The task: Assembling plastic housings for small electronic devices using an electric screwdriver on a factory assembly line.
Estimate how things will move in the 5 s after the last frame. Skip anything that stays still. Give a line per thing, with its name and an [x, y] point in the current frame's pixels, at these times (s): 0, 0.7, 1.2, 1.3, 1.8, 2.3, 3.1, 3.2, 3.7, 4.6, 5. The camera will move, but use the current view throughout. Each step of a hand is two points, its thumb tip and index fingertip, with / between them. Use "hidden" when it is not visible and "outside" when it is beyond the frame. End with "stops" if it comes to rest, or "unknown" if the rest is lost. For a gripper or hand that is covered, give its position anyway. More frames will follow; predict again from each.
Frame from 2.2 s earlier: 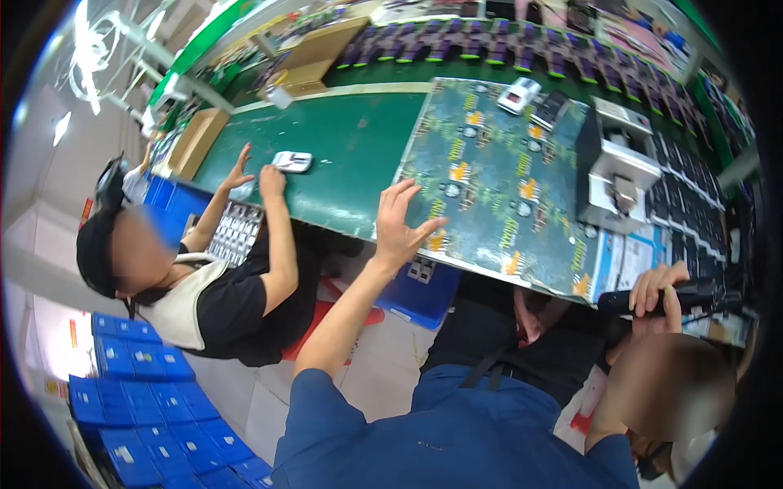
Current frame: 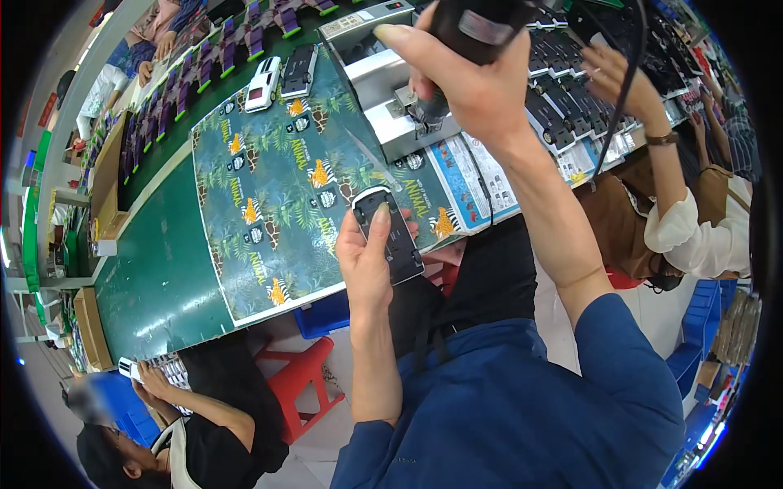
black electric screwdriver: [467, 37] [494, 135] [468, 160] [477, 159] [459, 157] [480, 165] [558, 140] [553, 142] [540, 150] [532, 145] [523, 145]
white toy car with black underside: [388, 235] [394, 236] [409, 226] [416, 219] [413, 224] [407, 224] [373, 207] [375, 210] [384, 212] [390, 207] [391, 207]
left hand: [384, 210]/[386, 202] [394, 211]/[391, 196] [407, 209]/[404, 197] [419, 201]/[415, 188] [416, 206]/[411, 196] [415, 202]/[407, 188] [388, 212]/[375, 176] [388, 212]/[372, 173] [401, 217]/[382, 177] [408, 214]/[397, 185] [409, 214]/[395, 181]
right hand: [399, 26]/[425, 45] [421, 142]/[426, 132] [445, 157]/[445, 150] [470, 146]/[470, 139] [439, 160]/[449, 148] [452, 159]/[461, 155] [547, 114]/[548, 110] [541, 119]/[543, 114] [520, 123]/[522, 119] [523, 118]/[525, 117] [521, 117]/[520, 121]

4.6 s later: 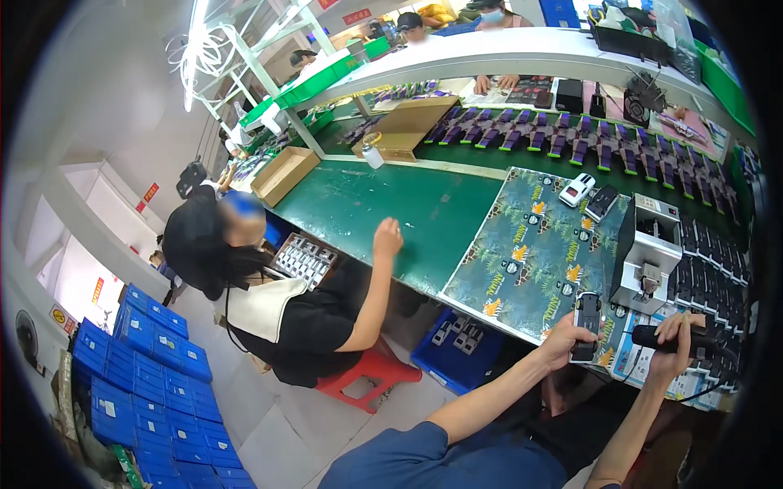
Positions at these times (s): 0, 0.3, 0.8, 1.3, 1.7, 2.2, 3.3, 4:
black electric screwdriver: [677, 341] [674, 337] [674, 342] [676, 352] [674, 354] [667, 343] [678, 345] [667, 328]
right hand: [683, 322]/[684, 323] [683, 321]/[681, 323] [678, 323]/[678, 326] [682, 332]/[682, 335] [681, 333]/[680, 337] [680, 323]/[675, 330] [709, 337]/[704, 334] [699, 318]/[693, 317]

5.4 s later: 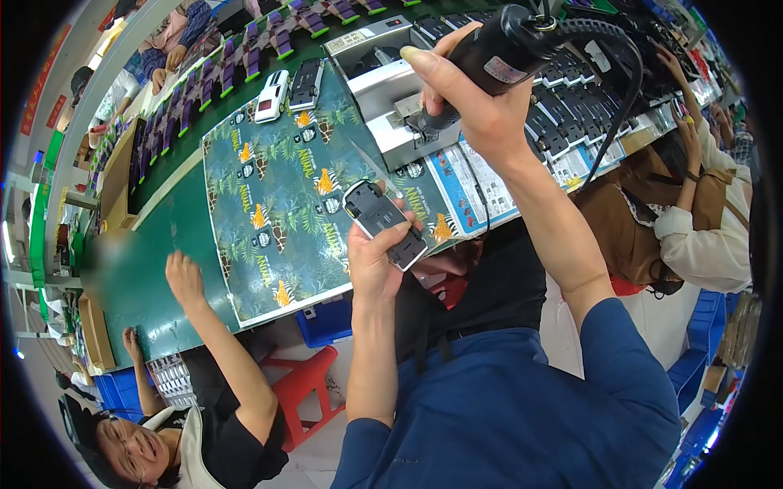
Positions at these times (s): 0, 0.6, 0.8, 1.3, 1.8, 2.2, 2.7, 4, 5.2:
black electric screwdriver: [485, 66] [520, 172] [506, 204] [490, 204] [487, 216] [504, 216] [555, 173] [538, 180] [648, 216]
white toy car with black underside: [384, 225] [351, 240] [356, 242] [358, 238] [362, 243] [380, 243] [295, 225] [117, 280] [117, 280]
left hand: [405, 229]/[383, 188] [402, 218]/[381, 187] [399, 216]/[380, 185] [393, 211]/[380, 184] [383, 204]/[382, 188] [356, 192]/[382, 183] [370, 194]/[329, 156] [256, 213]/[242, 183] [508, 146]/[470, 136]
right hand: [414, 66]/[427, 66] [499, 157]/[483, 157] [454, 212]/[462, 205] [415, 232]/[437, 221] [421, 246]/[446, 232] [430, 250]/[446, 237] [533, 157]/[532, 151] [522, 164]/[522, 161] [625, 215]/[619, 212]

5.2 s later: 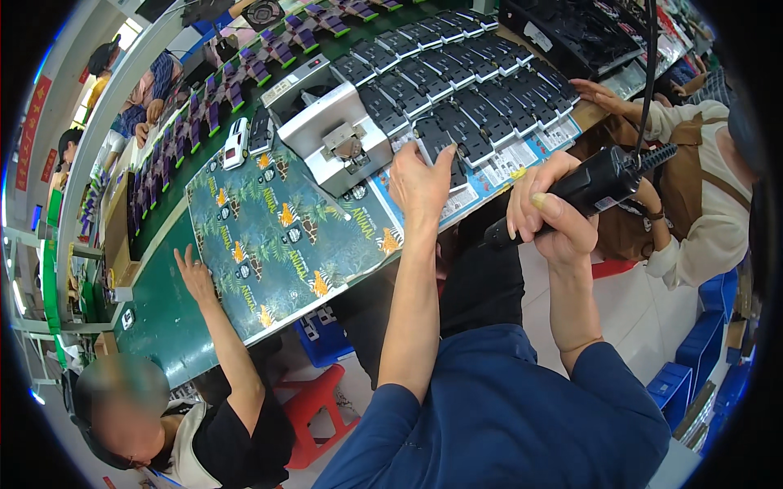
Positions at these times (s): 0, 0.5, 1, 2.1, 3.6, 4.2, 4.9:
black electric screwdriver: [575, 196] [460, 111] [347, 96] [343, 179] [367, 99] [372, 182] [378, 222]
white toy car with black underside: [416, 165] [356, 230] [346, 235] [362, 243] [342, 247] [343, 238] [344, 237]
left hand: [449, 151]/[414, 148] [344, 213]/[354, 207] [336, 219]/[343, 212] [363, 221]/[362, 209] [354, 256]/[332, 214] [352, 241]/[332, 210] [346, 234]/[336, 212]
right hand: [542, 201]/[541, 198] [429, 86]/[425, 84] [293, 108]/[311, 112] [300, 194]/[319, 188] [312, 101]/[328, 100] [338, 181]/[347, 187] [329, 257]/[349, 239]

